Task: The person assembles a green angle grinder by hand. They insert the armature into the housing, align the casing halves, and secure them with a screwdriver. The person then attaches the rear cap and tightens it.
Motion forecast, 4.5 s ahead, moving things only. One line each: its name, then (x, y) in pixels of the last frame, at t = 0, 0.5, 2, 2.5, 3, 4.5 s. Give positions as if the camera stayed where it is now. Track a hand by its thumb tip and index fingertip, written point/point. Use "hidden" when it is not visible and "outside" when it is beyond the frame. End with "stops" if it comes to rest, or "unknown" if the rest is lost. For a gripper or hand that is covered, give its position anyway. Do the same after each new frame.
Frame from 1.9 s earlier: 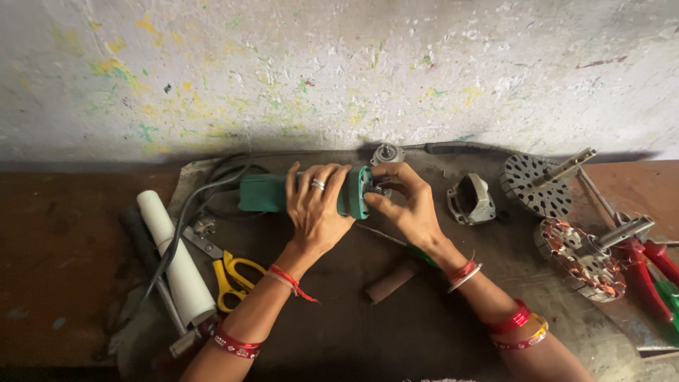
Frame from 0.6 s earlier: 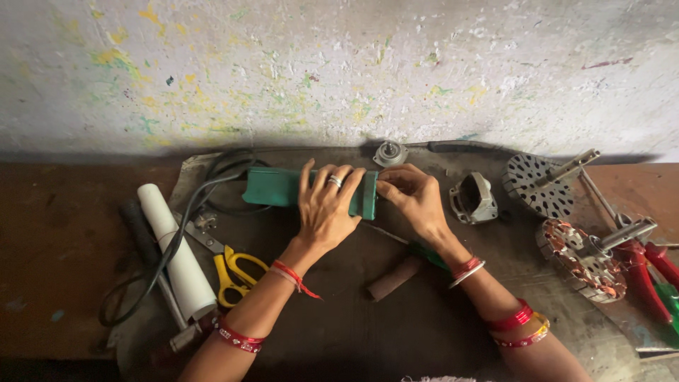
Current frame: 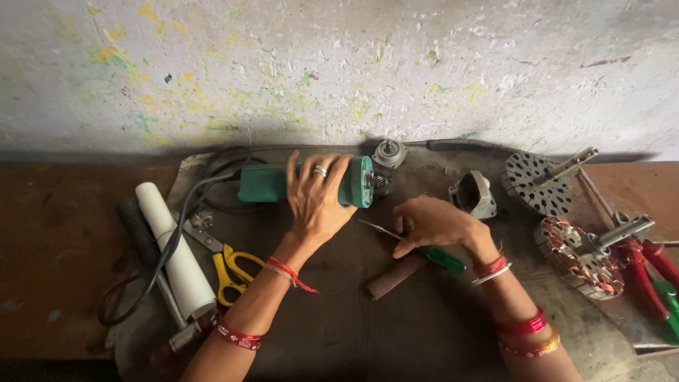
green-handled screwdriver: (420, 247) (431, 188) (455, 149) (477, 159) (447, 167) (447, 156)
left hand: (352, 197)/(347, 158) (357, 185)/(338, 153) (354, 186)/(345, 152) (353, 176)/(335, 141) (353, 174)/(339, 140) (351, 189)/(345, 150)
right hand: (397, 253)/(405, 234) (416, 176)/(413, 179) (468, 153)/(469, 148) (489, 159)/(488, 160) (460, 159)/(459, 160) (461, 152)/(461, 152)

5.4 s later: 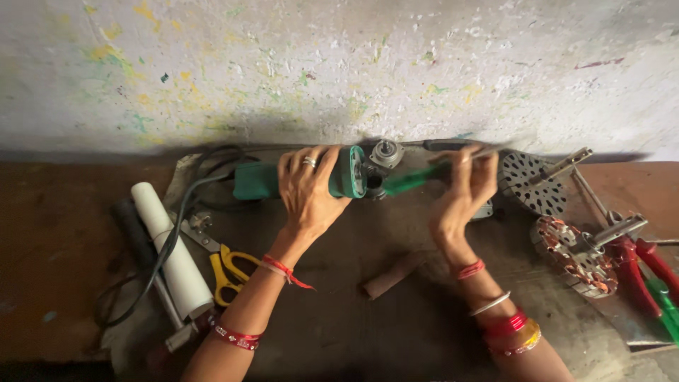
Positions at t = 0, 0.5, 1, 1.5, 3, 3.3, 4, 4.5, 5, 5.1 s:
green-handled screwdriver: (443, 169) (420, 235) (428, 244) stops
black plastic ring cap: (376, 187) (376, 187) (395, 172) (372, 177) (371, 181) (369, 181) (376, 179) (371, 181) stops
left hand: (347, 184)/(338, 147) (347, 182)/(338, 149) (350, 185)/(341, 151) (355, 195)/(345, 154) (350, 199)/(349, 155) (347, 204)/(349, 157) (346, 201)/(347, 156) (348, 201)/(348, 157) (345, 199)/(343, 152) (345, 199)/(344, 153)
right hand: (464, 154)/(462, 152) (391, 195)/(394, 164) (379, 184)/(395, 150) (358, 206)/(375, 156) (360, 210)/(374, 157) (357, 215)/(372, 161) (367, 208)/(379, 158) (362, 204)/(377, 160) (367, 210)/(372, 158) (367, 202)/(373, 163)

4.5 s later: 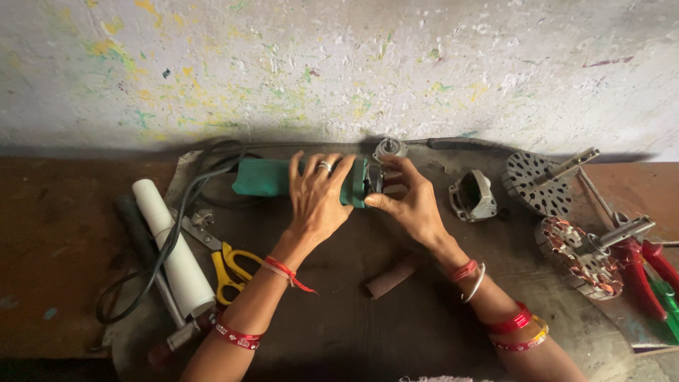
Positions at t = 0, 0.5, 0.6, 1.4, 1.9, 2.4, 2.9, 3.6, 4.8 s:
green angle grinder body with cord: (301, 179) (298, 177) (299, 178) (298, 178) (300, 178) (303, 181) (303, 178) (303, 180) (346, 161)
black plastic ring cap: (376, 180) (372, 178) (372, 181) (372, 179) (375, 177) (376, 184) (381, 182) (391, 181) (408, 148)
left hand: (351, 199)/(352, 156) (349, 198)/(347, 151) (348, 198)/(348, 151) (349, 201)/(349, 153) (350, 199)/(351, 153) (349, 208)/(355, 161) (339, 207)/(357, 158) (347, 204)/(350, 157) (356, 151)/(332, 133)
right hand: (366, 203)/(381, 159) (371, 209)/(377, 157) (370, 201)/(378, 162) (372, 205)/(374, 160) (370, 195)/(379, 161) (371, 204)/(375, 169) (374, 203)/(388, 164) (388, 183)/(389, 163) (396, 153)/(420, 121)

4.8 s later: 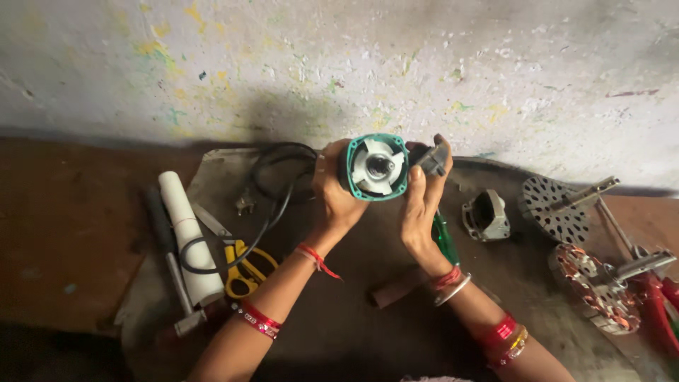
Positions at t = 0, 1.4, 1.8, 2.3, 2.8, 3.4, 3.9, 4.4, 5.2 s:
green angle grinder body with cord: (366, 169) (358, 161) (351, 158) (351, 160) (348, 160) (350, 161) (351, 160) (345, 160) (343, 160)
black plastic ring cap: (428, 160) (398, 159) (381, 152) (384, 156) (382, 155) (383, 156) (384, 152) (376, 154) (373, 155)
left hand: (377, 160)/(356, 140) (374, 171)/(355, 142) (375, 164)/(349, 140) (373, 165)/(350, 137) (374, 169)/(349, 136) (378, 174)/(352, 137) (375, 173)/(351, 137) (371, 172)/(351, 136) (379, 162)/(350, 130)
right hand: (416, 164)/(441, 134) (379, 184)/(422, 141) (363, 182)/(409, 144) (384, 183)/(407, 131) (376, 185)/(411, 143) (375, 187)/(397, 136) (373, 179)/(398, 133) (389, 184)/(395, 135) (369, 185)/(393, 157)

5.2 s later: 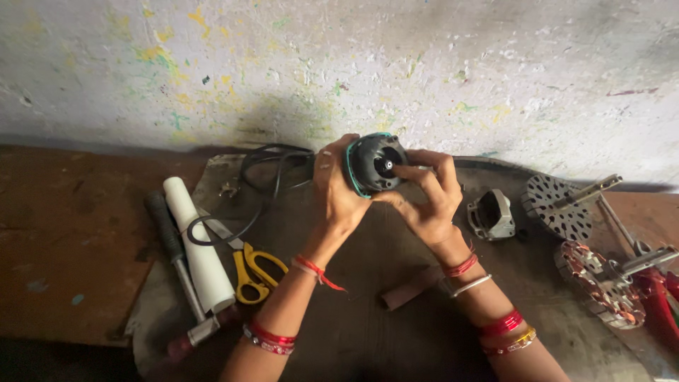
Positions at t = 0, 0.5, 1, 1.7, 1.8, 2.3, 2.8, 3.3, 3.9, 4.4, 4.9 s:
left hand: (385, 169)/(356, 137) (382, 183)/(363, 143) (379, 178)/(362, 144) (384, 183)/(359, 142) (385, 181)/(359, 142) (380, 182)/(351, 137) (380, 181)/(353, 135) (383, 178)/(358, 138) (380, 177)/(354, 136) (378, 177)/(355, 141) (384, 178)/(355, 141)
right hand: (375, 192)/(400, 165) (379, 198)/(406, 161) (371, 200)/(388, 153) (378, 191)/(392, 150) (376, 194)/(391, 152) (389, 191)/(411, 141) (379, 190)/(393, 145) (377, 183)/(383, 150) (375, 194)/(384, 147) (371, 196)/(400, 147) (372, 200)/(389, 138)

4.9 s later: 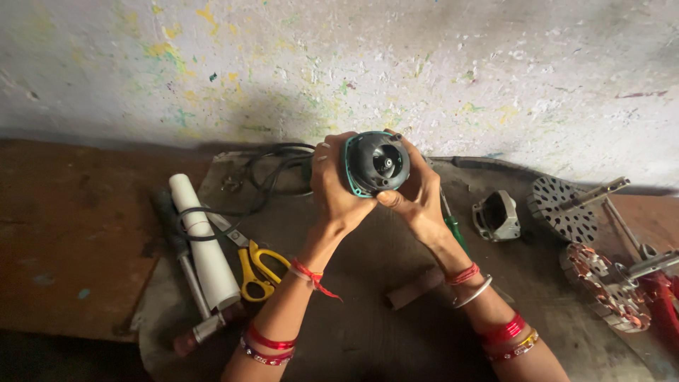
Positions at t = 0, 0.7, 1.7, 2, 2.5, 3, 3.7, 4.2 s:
green angle grinder body with cord: (348, 168) (360, 164) (365, 159) (364, 165) (352, 174) (351, 176) stops
black plastic ring cap: (381, 162) (395, 159) (410, 157) (407, 168) (408, 170) (408, 165) (416, 168) (413, 173)
left hand: (387, 175)/(359, 139) (399, 201)/(373, 126) (389, 199)/(371, 124) (384, 179)/(373, 139) (373, 195)/(373, 144) (380, 184)/(378, 141) (383, 184)/(386, 145) (382, 185)/(386, 146)
right hand: (376, 198)/(393, 136) (389, 193)/(402, 135) (395, 186)/(420, 131) (384, 200)/(412, 123) (386, 198)/(401, 147) (411, 188)/(405, 137) (412, 176)/(410, 148) (407, 179)/(411, 144)

